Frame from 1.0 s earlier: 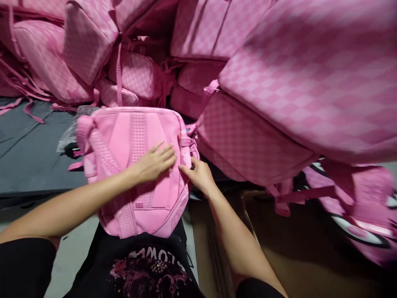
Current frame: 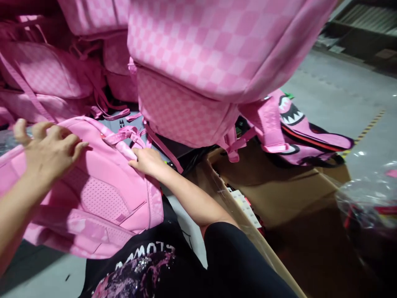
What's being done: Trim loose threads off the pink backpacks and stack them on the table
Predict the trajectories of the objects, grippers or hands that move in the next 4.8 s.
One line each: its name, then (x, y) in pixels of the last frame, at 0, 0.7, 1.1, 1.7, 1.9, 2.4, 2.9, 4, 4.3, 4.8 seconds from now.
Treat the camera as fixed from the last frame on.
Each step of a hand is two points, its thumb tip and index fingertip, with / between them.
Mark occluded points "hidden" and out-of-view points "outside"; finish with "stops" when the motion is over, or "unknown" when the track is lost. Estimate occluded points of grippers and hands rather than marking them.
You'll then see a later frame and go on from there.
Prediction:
pink checkered backpack: (90, 189) (77, 183) (88, 185) (81, 182) (82, 182) (83, 182) (81, 179) (63, 189) (14, 204) (110, 214)
green thread burner pen: hidden (129, 169) (143, 158) (138, 158) (137, 155) (132, 147) (124, 146) (128, 168) (95, 198) (99, 180)
left hand: (89, 147)/(88, 148) (119, 180)/(123, 177) (120, 165)/(115, 157) (115, 164)/(119, 168) (115, 164)/(118, 168) (116, 163)/(120, 167) (116, 163)/(121, 168) (100, 161)/(88, 161) (49, 197)/(31, 208) (70, 173)/(61, 149)
right hand: (131, 164)/(134, 156) (115, 173)/(112, 170) (131, 156)/(134, 157) (125, 157)/(127, 162) (123, 156)/(126, 162) (118, 153)/(127, 160) (116, 153)/(129, 156) (113, 168)/(110, 154) (74, 203)/(31, 183) (88, 186)/(77, 179)

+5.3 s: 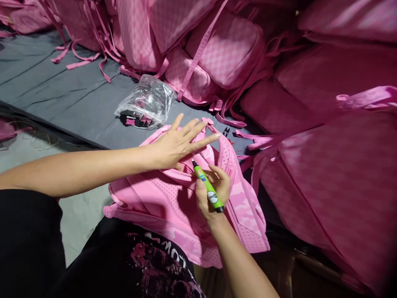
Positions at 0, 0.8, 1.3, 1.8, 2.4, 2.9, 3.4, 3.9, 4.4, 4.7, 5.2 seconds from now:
pink checkered backpack: (186, 199) (183, 193) (183, 189) (180, 190) (184, 192) (190, 190) (192, 190) (194, 190) (197, 186) stops
green thread burner pen: (208, 187) (207, 176) (205, 170) (200, 171) (184, 167) (184, 171) (181, 167) (171, 167) (166, 171) (166, 162) (171, 162)
left hand: (185, 161)/(216, 135) (187, 155)/(205, 135) (188, 154)/(203, 135) (185, 154)/(203, 134) (166, 154)/(189, 125) (161, 148)/(187, 125) (155, 144)/(185, 119) (152, 145)/(169, 112) (150, 145)/(167, 116) (152, 147)/(168, 116) (148, 150)/(168, 119)
right hand: (195, 180)/(203, 166) (198, 173)/(190, 169) (195, 170)/(189, 167) (195, 170)/(188, 169) (177, 167)/(172, 157) (177, 171)/(167, 163) (174, 168)/(168, 159) (167, 166)/(161, 161) (161, 169)/(154, 165) (161, 161)/(156, 153) (165, 160)/(159, 153)

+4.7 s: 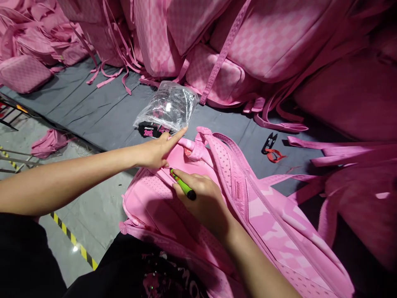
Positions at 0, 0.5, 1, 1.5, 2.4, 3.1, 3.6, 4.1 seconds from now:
pink checkered backpack: (223, 223) (225, 222) (221, 217) (183, 211) (164, 196) (173, 210) (169, 217) (170, 218)
green thread burner pen: (183, 185) (189, 185) (196, 190) (207, 121) (162, 117) (186, 129) (193, 169) (173, 175)
black and pink tag: hidden hidden hidden hidden (158, 128) (170, 137) (179, 170) hidden
left hand: (167, 163)/(185, 126) (163, 167)/(187, 130) (164, 163)/(188, 131) (154, 164)/(177, 137) (156, 163)/(172, 136) (154, 156)/(171, 141) (152, 159)/(163, 135) (152, 169)/(154, 146)
right hand: (176, 184)/(171, 173) (181, 183)/(175, 173) (188, 184)/(182, 183) (193, 124)/(181, 123) (159, 125)/(162, 124) (177, 133)/(177, 131) (188, 172)/(181, 173) (174, 175)/(174, 176)

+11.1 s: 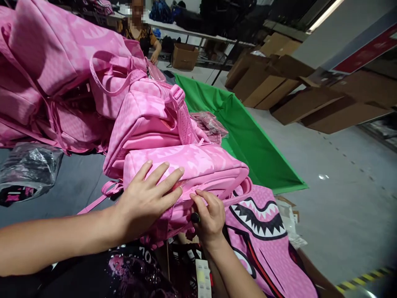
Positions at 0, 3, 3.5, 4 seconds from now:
pink checkered backpack: (185, 189) (216, 161) (198, 159) (198, 159)
green thread burner pen: (195, 217) hidden hidden (118, 214)
left hand: (167, 196)/(179, 188) (187, 165)/(200, 163) (63, 179)/(50, 165) (28, 184)/(16, 172)

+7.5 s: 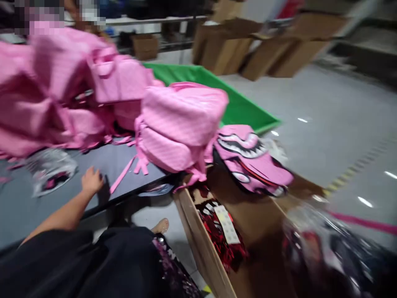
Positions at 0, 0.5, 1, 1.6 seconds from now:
green thread burner pen: hidden hidden (64, 219) (96, 206)
clear plastic bag of tags: (51, 171) (33, 177) (12, 181) (10, 177)
pink checkered backpack: hidden hidden (59, 178) (66, 182)
left hand: (107, 176)/(104, 169) (69, 183)/(74, 174) (30, 191)/(37, 185) (24, 204)/(28, 194)

